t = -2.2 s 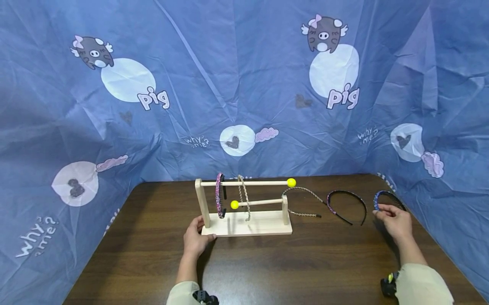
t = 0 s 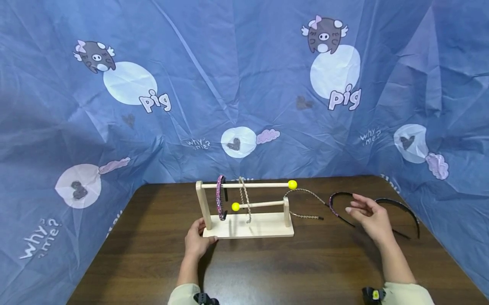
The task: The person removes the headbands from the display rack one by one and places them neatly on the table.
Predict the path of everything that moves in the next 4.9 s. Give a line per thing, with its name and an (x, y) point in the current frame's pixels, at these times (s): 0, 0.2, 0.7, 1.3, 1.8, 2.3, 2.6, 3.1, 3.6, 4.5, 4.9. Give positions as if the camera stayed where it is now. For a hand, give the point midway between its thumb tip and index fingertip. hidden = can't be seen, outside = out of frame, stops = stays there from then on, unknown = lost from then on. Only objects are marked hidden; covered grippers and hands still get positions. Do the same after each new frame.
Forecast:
beige braided headband: (245, 192) (245, 192) (245, 192) (245, 192) (245, 192) (245, 192) (245, 192) (245, 192) (245, 191) (247, 181) (255, 176)
right hand: (342, 199) (338, 199) (326, 202) (305, 207) (288, 208) (276, 206) (268, 204) (256, 205) (247, 206) (249, 199) (256, 196)

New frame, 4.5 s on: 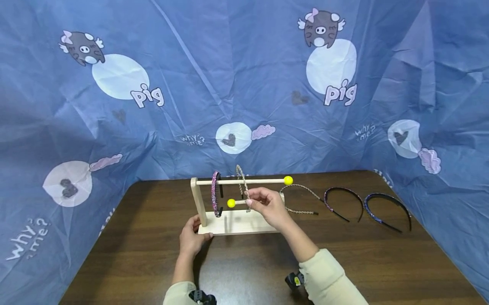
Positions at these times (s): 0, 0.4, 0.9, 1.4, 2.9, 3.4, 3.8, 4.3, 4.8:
beige braided headband: (242, 178) (251, 172) (264, 162) (275, 156) (315, 180) (317, 188) (317, 198) (309, 209) (301, 216)
right hand: (245, 196) (252, 193) (264, 187) (273, 183) (308, 197) (307, 213) (307, 221) (303, 234) (296, 241)

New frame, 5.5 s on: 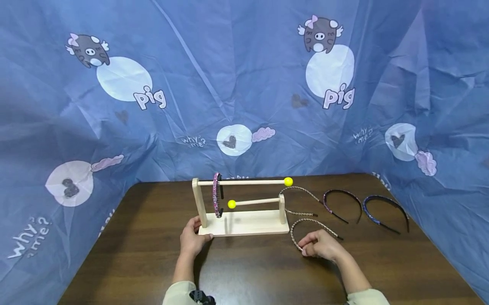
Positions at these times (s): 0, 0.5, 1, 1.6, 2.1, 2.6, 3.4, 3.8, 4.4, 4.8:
pink beaded black headband: (215, 189) (215, 189) (215, 189) (215, 189) (215, 189) (215, 189) (215, 188) (215, 187) (219, 178) (225, 176)
right hand: (296, 244) (295, 243) (283, 231) (259, 225) (243, 217) (230, 210) (216, 206) (217, 205) (221, 195) (226, 189)

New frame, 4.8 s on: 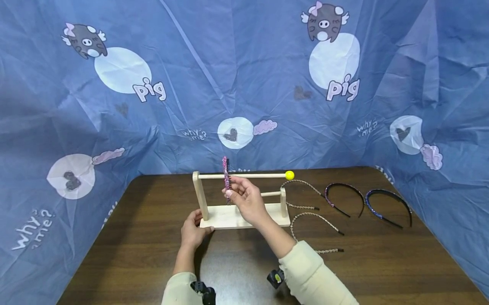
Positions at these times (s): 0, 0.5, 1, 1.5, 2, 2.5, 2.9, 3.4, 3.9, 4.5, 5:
pink beaded black headband: (226, 170) (235, 165) (247, 162) (261, 161) (278, 157) (291, 156) (304, 162) (312, 178) (320, 184) (337, 198) (354, 208)
right hand: (226, 184) (234, 178) (246, 175) (260, 174) (274, 170) (288, 169) (298, 174) (306, 189) (313, 203) (329, 217) (343, 228)

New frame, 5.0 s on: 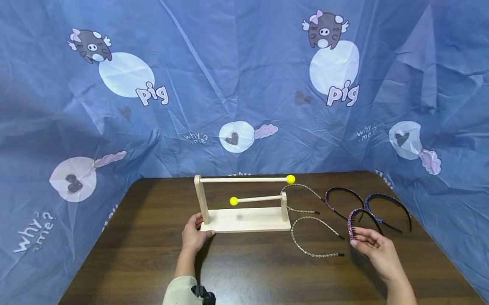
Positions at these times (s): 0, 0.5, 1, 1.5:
pink beaded black headband: (355, 212) (363, 225) (358, 229) (356, 230)
right hand: (343, 232) (353, 243) (351, 248) (350, 246)

